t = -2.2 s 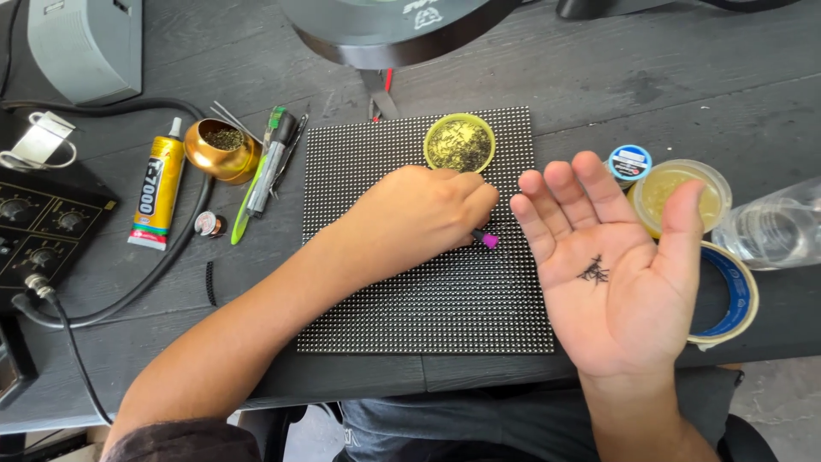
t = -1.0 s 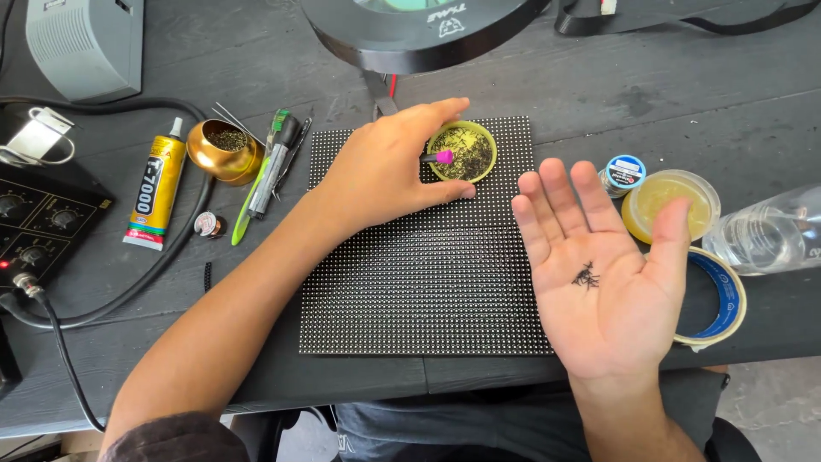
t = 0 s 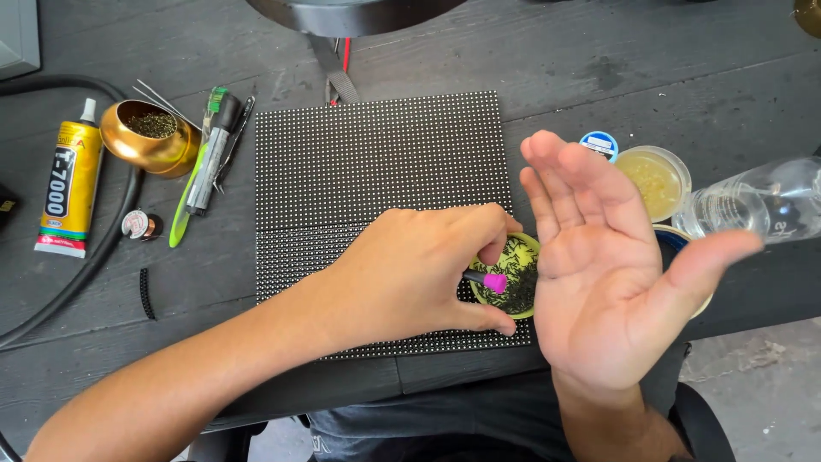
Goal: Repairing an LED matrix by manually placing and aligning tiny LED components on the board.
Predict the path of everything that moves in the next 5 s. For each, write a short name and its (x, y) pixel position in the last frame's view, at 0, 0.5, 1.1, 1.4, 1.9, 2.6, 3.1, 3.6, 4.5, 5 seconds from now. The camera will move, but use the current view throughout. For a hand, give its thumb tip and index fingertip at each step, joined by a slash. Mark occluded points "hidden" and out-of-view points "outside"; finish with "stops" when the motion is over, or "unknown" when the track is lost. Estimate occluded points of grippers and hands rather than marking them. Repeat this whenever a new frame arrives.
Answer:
small yellow-green dish: (505, 275) (499, 244) (395, 65) (436, 43) stops
screwdriver with magenta cap: (481, 278) (461, 242) (361, 58) (431, 25) (327, 82) (237, 103) (230, 100) (218, 101) (224, 98) (216, 95)
left hand: (509, 329)/(487, 256) (496, 300)/(467, 226) (411, 107)/(368, 57) (456, 80)/(417, 18) (368, 95)/(321, 89) (302, 164)/(262, 120) (295, 163)/(251, 126) (282, 144)/(231, 134) (286, 146)/(233, 134) (280, 139)/(229, 131)
right hand: (739, 255)/(560, 155) (793, 300)/(680, 219) (512, 341)/(519, 369) outside outside (318, 403)/(298, 354) (314, 380)/(303, 340) stops

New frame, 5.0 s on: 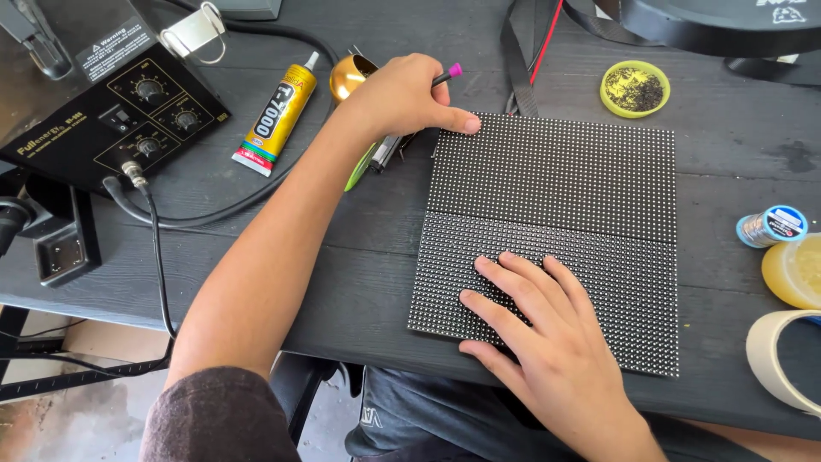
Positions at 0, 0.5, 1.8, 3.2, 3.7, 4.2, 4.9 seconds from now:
screwdriver with magenta cap: (443, 77) (442, 77) (442, 78) (439, 78) (431, 56) (383, 14) outside
black square mesh cover: (491, 168) (491, 168) (491, 168) (488, 172) (485, 161) (468, 110) (404, 8)
left hand: (479, 128)/(435, 110) (477, 114)/(428, 109) (482, 116)/(429, 108) (484, 114)/(429, 109) (477, 114)/(448, 103) (440, 37)/(422, 48) outside

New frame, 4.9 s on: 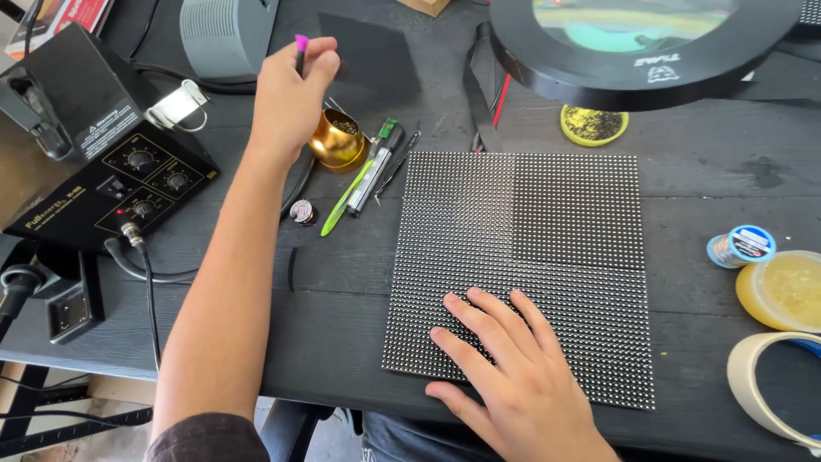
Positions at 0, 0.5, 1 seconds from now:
screwdriver with magenta cap: (300, 58) (463, 149) hidden
black square mesh cover: (369, 62) (391, 76) (391, 76)
left hand: (333, 59)/(335, 45) (490, 151)/(487, 146) (554, 156)/(547, 156)

